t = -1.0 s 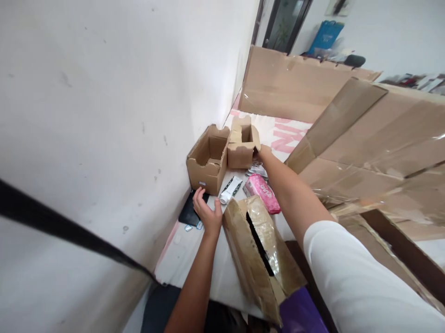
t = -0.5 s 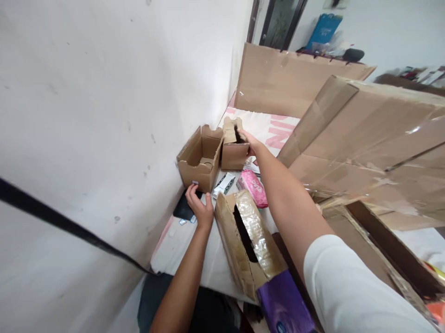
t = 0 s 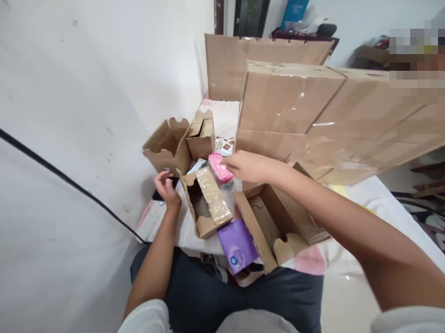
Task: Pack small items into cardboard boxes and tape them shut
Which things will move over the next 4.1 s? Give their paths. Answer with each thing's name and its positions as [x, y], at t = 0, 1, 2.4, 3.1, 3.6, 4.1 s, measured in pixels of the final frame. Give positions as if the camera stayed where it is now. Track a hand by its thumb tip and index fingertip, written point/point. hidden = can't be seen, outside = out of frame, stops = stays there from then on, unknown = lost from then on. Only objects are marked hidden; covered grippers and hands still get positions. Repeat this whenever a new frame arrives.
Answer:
narrow taped cardboard box: [307, 203] [303, 196] [307, 212] [312, 208] [321, 216] [313, 210]
tape dispenser with yellow roll: hidden [401, 252] [388, 232] [435, 271] [414, 254] [384, 230]
left hand: [167, 180]/[166, 174] [201, 201]/[187, 186] [360, 247]/[354, 230] [359, 259]/[343, 227] [378, 232]/[357, 223] [351, 211]/[342, 188]
right hand: [231, 165]/[224, 163] [331, 228]/[329, 213] [379, 225]/[377, 219] [383, 234]/[352, 221] [399, 236]/[396, 246] [374, 217]/[372, 221]

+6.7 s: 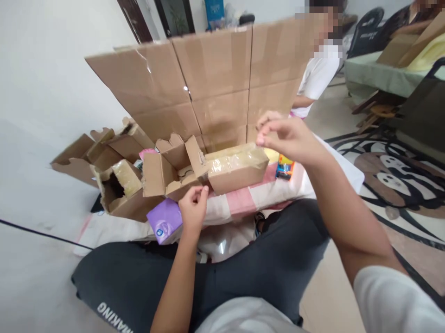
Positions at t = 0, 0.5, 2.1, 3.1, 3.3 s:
narrow taped cardboard box: [235, 167] [234, 158] [298, 118] stops
long cardboard box with wide flaps: [175, 169] [175, 169] [207, 177] [211, 180] [210, 185]
purple tissue pack: [165, 220] [165, 220] [165, 220] [111, 192] [227, 175]
strip of clear tape: [233, 166] [238, 154] hidden hidden hidden
left hand: [206, 186]/[206, 190] [233, 169]/[239, 165] [173, 204]/[178, 209] [125, 194]/[96, 159] [238, 162]/[218, 157]
right hand: [253, 142]/[258, 144] [235, 144]/[239, 129] [236, 179]/[234, 142] [244, 183]/[241, 182] [244, 178]/[239, 181]

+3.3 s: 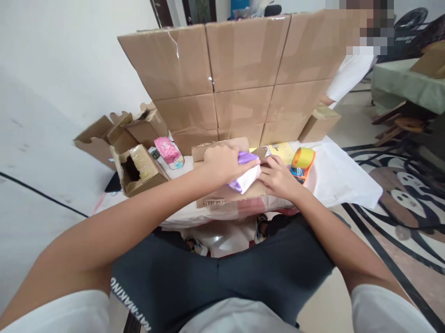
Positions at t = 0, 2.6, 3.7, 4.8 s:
long cardboard box with wide flaps: [226, 180] [240, 173] [246, 186] [246, 186]
tape dispenser with yellow roll: [302, 164] [277, 173] [300, 178] [296, 161]
left hand: [257, 161]/[235, 154] [222, 160]/[221, 150] [298, 201]/[293, 206] [285, 226]/[284, 242]
right hand: [259, 178]/[254, 180] [277, 159]/[285, 157] [331, 192]/[300, 188] [331, 149]/[311, 161]

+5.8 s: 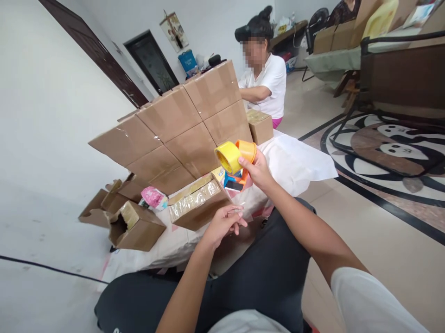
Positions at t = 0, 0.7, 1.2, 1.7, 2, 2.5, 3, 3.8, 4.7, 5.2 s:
tape dispenser with yellow roll: [234, 164] [228, 177] [236, 165] [244, 157] [237, 172] [232, 173] [227, 187] [238, 196] [241, 178] [237, 178]
strip of clear tape: hidden hidden hidden hidden hidden hidden hidden hidden [204, 227] [191, 213]
left hand: [246, 210]/[244, 209] [228, 178]/[217, 140] [226, 179]/[216, 163] [233, 202]/[233, 210] [237, 206]/[237, 206] [234, 207]/[235, 214] [224, 222]/[228, 227] [222, 229]/[227, 234] [199, 218]/[204, 227] [196, 217]/[201, 222]
right hand: [239, 157]/[240, 148] [235, 167]/[228, 161] [236, 162]/[233, 158] [240, 157]/[240, 152] [240, 155]/[235, 159] [230, 160]/[232, 160] [230, 164]/[229, 168] [235, 175]/[234, 177] [238, 166]/[242, 168] [183, 207]/[185, 208]

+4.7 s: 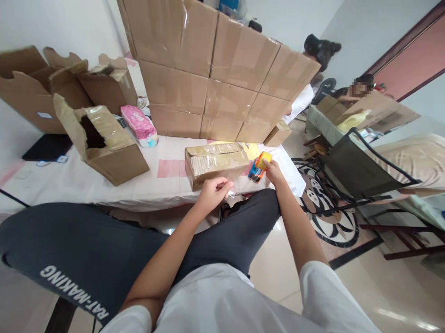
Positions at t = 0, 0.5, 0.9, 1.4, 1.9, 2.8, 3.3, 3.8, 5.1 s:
long cardboard box with wide flaps: [217, 164] [217, 164] [217, 164] [218, 161] [218, 158] hidden hidden [179, 159] [232, 131]
strip of clear tape: [233, 192] [236, 176] [225, 175] [236, 149] [217, 151] hidden hidden hidden hidden
small sticker label: hidden hidden hidden hidden hidden hidden [241, 159] [229, 150] hidden
left hand: [233, 183]/[229, 192] [229, 180]/[227, 186] [225, 178]/[222, 185] [212, 173]/[209, 159] [224, 179]/[226, 167] unknown
right hand: [265, 156]/[266, 159] [249, 168]/[248, 170] [228, 174]/[227, 171] [269, 140]/[269, 145] [224, 147]/[230, 141] [249, 146]/[246, 145] [243, 158]/[243, 158] [231, 148]/[232, 152] [260, 162]/[256, 151]

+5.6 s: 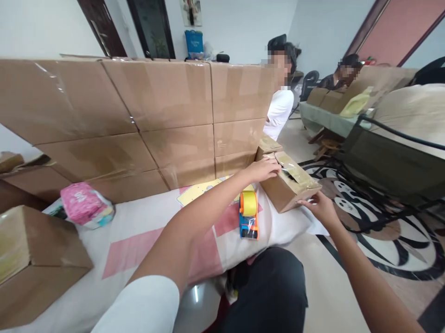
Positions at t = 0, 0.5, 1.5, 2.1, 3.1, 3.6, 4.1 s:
long cardboard box with wide flaps: [289, 181] [250, 175] stops
cardboard box with torn taped flaps: [38, 259] [12, 259] [116, 293] [120, 285] [130, 255] [125, 257] [120, 257]
pink tissue pack: [87, 204] [87, 204] [87, 204] [87, 204] [87, 204] [81, 203] outside
left hand: [276, 175]/[280, 174] [0, 288]/outside outside/[57, 325] outside [52, 309]/[71, 275] [36, 225]/[35, 206] outside

